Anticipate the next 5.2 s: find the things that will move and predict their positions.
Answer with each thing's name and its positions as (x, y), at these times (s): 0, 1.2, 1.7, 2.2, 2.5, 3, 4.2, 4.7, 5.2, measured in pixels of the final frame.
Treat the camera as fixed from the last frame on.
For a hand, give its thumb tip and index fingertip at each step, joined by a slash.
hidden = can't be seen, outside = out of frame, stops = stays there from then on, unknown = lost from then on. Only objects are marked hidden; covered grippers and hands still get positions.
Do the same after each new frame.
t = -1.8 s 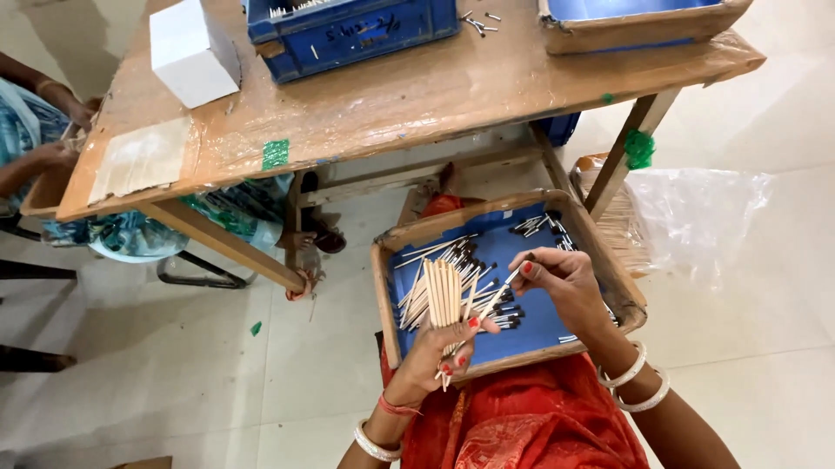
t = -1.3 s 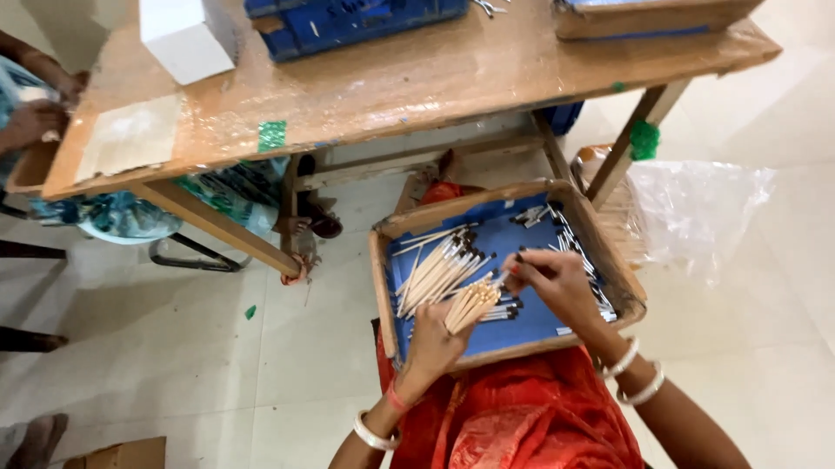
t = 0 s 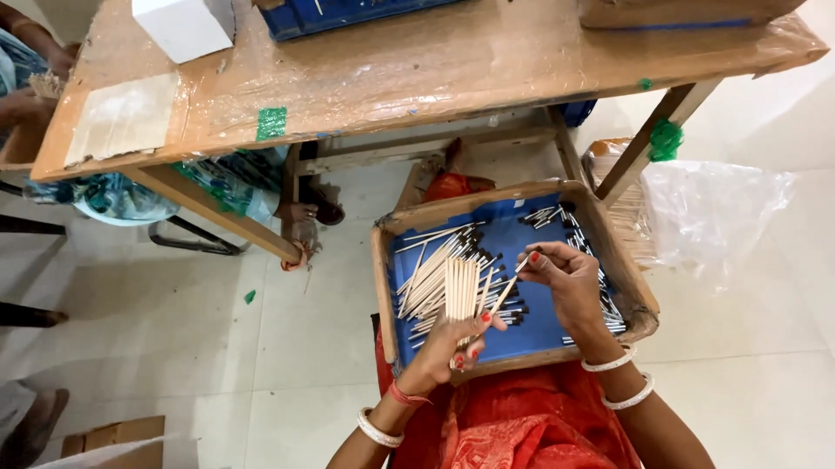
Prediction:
bundle of wooden sticks: (461, 293) (418, 294) (450, 301) (464, 309) (463, 307) (471, 315) (482, 337) (434, 310) (446, 301)
brush head with metal ferrule: hidden hidden hidden hidden hidden (551, 286) (515, 305) hidden hidden
brush head with metal ferrule: hidden hidden hidden hidden hidden hidden hidden (525, 268) (512, 281)
left hand: (489, 316)/(496, 328) (446, 302)/(453, 299) (475, 308)/(487, 313) (485, 315)/(496, 327) (482, 311)/(492, 327) (490, 320)/(499, 340) (470, 346)/(479, 324) (456, 314)/(465, 321) (466, 309)/(472, 310)
right hand: (534, 255)/(528, 249) (536, 237)/(533, 232) (583, 272)/(581, 265) (559, 278)/(556, 272) (550, 272)/(554, 252) (552, 292)/(559, 284) (530, 294)/(524, 291) (525, 277)/(522, 268) (514, 279)/(510, 278)

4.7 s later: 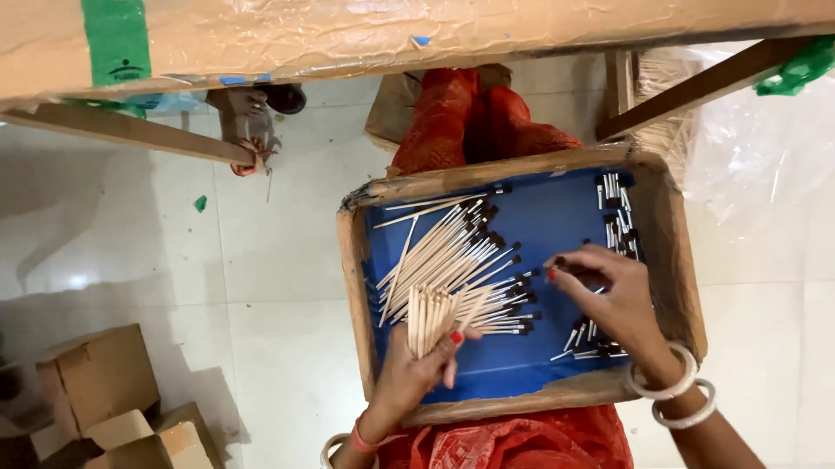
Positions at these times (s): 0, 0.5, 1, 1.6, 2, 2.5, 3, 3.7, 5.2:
bundle of wooden sticks: (429, 320) (447, 321) (445, 320) (473, 346) (448, 330) (468, 329) (474, 330) (409, 341) (468, 351)
brush head with metal ferrule: (557, 264) (541, 298) (546, 295) (512, 297) hidden hidden hidden hidden hidden
brush head with metal ferrule: hidden hidden hidden hidden hidden (565, 291) (530, 310) (514, 341) hidden
left hand: (459, 334)/(470, 337) (475, 347)/(481, 331) (475, 349)/(480, 336) (443, 356)/(458, 318) (473, 350)/(480, 328) (486, 346)/(502, 343) (496, 361)/(499, 353) (432, 339)/(443, 332) (444, 367)/(458, 331)
right hand: (556, 279)/(553, 263) (545, 299)/(537, 289) (553, 291)/(546, 283) (528, 295)/(518, 289) (592, 263)/(593, 252) (580, 284)/(573, 277) (546, 302)/(538, 293) (513, 340)/(508, 330) (534, 302)/(524, 277)

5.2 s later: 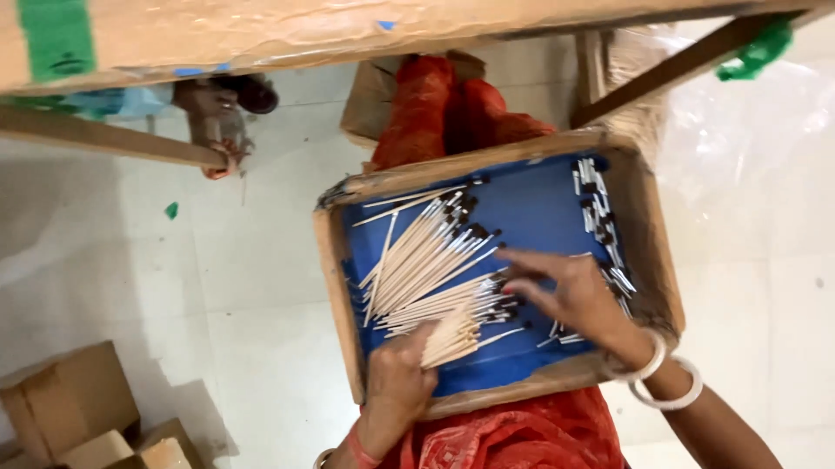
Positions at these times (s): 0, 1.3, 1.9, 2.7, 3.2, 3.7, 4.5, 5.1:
bundle of wooden sticks: (449, 339) (455, 322) (474, 352) (451, 332) (460, 341) (429, 325) (452, 321) (466, 336)
brush head with metal ferrule: hidden (536, 301) (514, 304) hidden hidden hidden hidden hidden
brush head with metal ferrule: hidden hidden hidden (528, 297) (507, 302) hidden hidden hidden
brush head with metal ferrule: hidden hidden hidden hidden hidden hidden (545, 296) (510, 287)
left hand: (426, 356)/(438, 319) (483, 343)/(497, 360) (459, 361)/(476, 333) (479, 352)/(487, 344) (461, 353)/(479, 336) (456, 343)/(461, 323) (482, 350)/(494, 354) (443, 352)/(457, 324)
right hand: (514, 285)/(504, 261) (544, 302)/(537, 293) (529, 301)/(519, 295) (543, 290)/(533, 280) (523, 296)/(515, 291) (569, 265)/(567, 253) (544, 302)/(540, 290) (533, 287)/(523, 280)

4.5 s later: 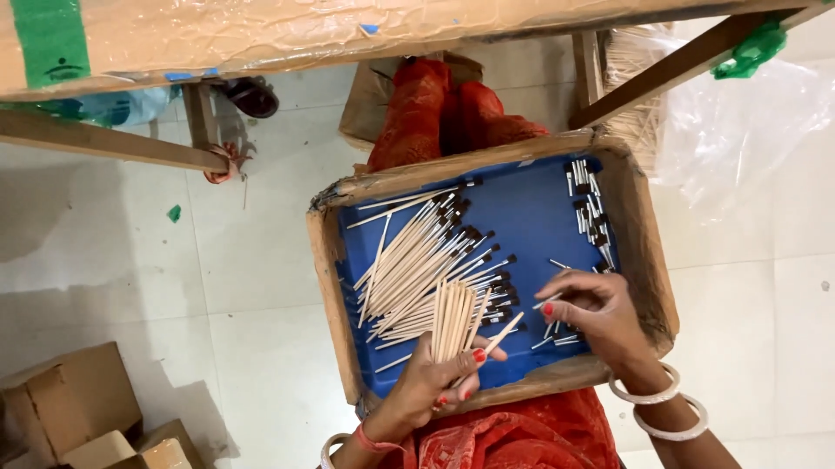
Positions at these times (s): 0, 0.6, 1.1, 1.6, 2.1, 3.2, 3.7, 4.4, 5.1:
bundle of wooden sticks: (454, 323) (468, 340) (433, 326) (445, 324) (450, 325) (452, 323) (451, 323) (411, 322) (440, 316)
brush head with metal ferrule: (547, 301) (512, 292) hidden hidden hidden hidden hidden hidden hidden
brush head with metal ferrule: hidden hidden (560, 274) (540, 295) (529, 297) hidden hidden hidden hidden
brush head with metal ferrule: hidden hidden hidden hidden hidden (531, 292) (516, 307) hidden hidden
left hand: (483, 352)/(496, 357) (445, 355)/(459, 328) (460, 338)/(476, 332) (477, 344)/(491, 347) (478, 348)/(491, 349) (480, 349)/(492, 356) (477, 351)/(485, 352) (442, 327)/(464, 327) (468, 340)/(485, 341)
right hand: (546, 307)/(542, 295) (535, 292)/(525, 285) (562, 276)/(564, 264) (549, 288)/(538, 285) (533, 291)/(522, 292) (542, 289)/(535, 279) (527, 299)/(522, 294) (554, 223)/(558, 216) (531, 292)/(520, 283)

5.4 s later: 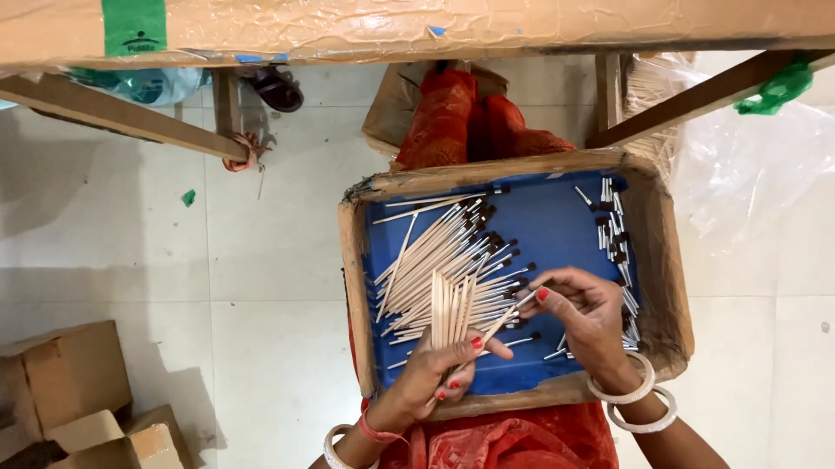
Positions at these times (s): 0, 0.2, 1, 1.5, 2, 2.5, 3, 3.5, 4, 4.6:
bundle of wooden sticks: (451, 314) (453, 312) (449, 325) (449, 317) (451, 319) (461, 316) (466, 269) (441, 316) (444, 321) (463, 335)
brush head with metal ferrule: hidden hidden hidden (558, 272) (527, 296) hidden hidden hidden hidden hidden
brush head with metal ferrule: hidden hidden hidden hidden hidden hidden hidden (534, 270) (540, 287) hidden
left hand: (477, 335)/(495, 346) (482, 338)/(497, 347) (469, 345)/(483, 336) (473, 337)/(483, 350) (476, 343)/(482, 351) (430, 333)/(438, 304) (471, 298)/(470, 288) (466, 343)/(487, 356) (469, 342)/(488, 363) (432, 351)/(445, 313)
right hand: (543, 293)/(534, 284) (533, 293)/(524, 286) (584, 201)/(591, 193) (547, 274)/(540, 266) (527, 289)/(515, 297) (592, 203)/(596, 179) (548, 173)/(555, 165) (548, 269)/(545, 259) (533, 292)/(522, 297) (534, 260)/(534, 243)

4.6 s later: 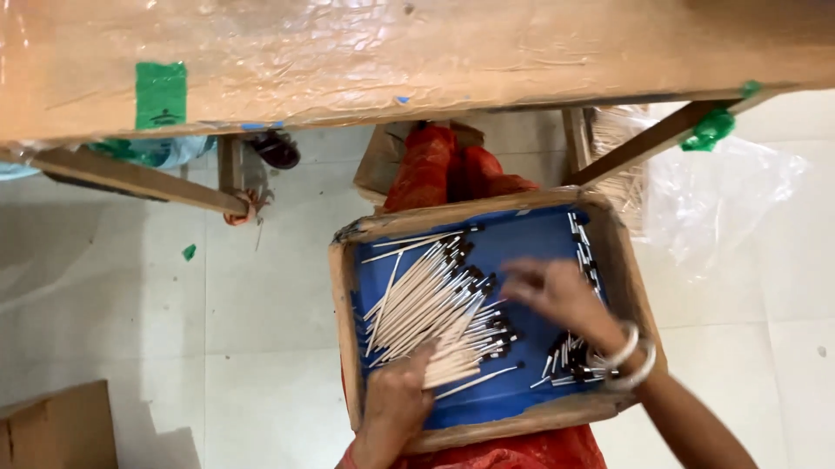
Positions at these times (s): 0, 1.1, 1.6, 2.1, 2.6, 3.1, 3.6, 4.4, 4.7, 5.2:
bundle of wooden sticks: (450, 361) (453, 355) (453, 358) (397, 341) (455, 340) (454, 349) (449, 350) (423, 342) (433, 349) (436, 352)
brush head with metal ferrule: hidden (511, 304) (487, 318) hidden hidden hidden hidden hidden hidden hidden
brush head with metal ferrule: hidden hidden hidden hidden (553, 275) (512, 314) (502, 326) hidden hidden hidden
brush head with metal ferrule: hidden hidden hidden hidden hidden hidden hidden (532, 278) (517, 303) (501, 308)
left hand: (421, 378)/(432, 340) (472, 365)/(484, 374) (466, 383)/(477, 371) (422, 348)/(432, 351) (468, 359)/(485, 366) (472, 361)/(483, 390) (466, 369)/(475, 379) (451, 354)/(478, 361) (462, 360)/(483, 371) (459, 362)/(475, 350)
right hand: (511, 285)/(511, 270) (516, 304)/(505, 300) (490, 320)/(481, 325) (560, 271)/(550, 257) (549, 284)/(548, 268) (518, 313)/(510, 302) (510, 322)/(501, 316) (533, 284)/(531, 275) (522, 304)/(510, 299) (503, 313)/(493, 308)

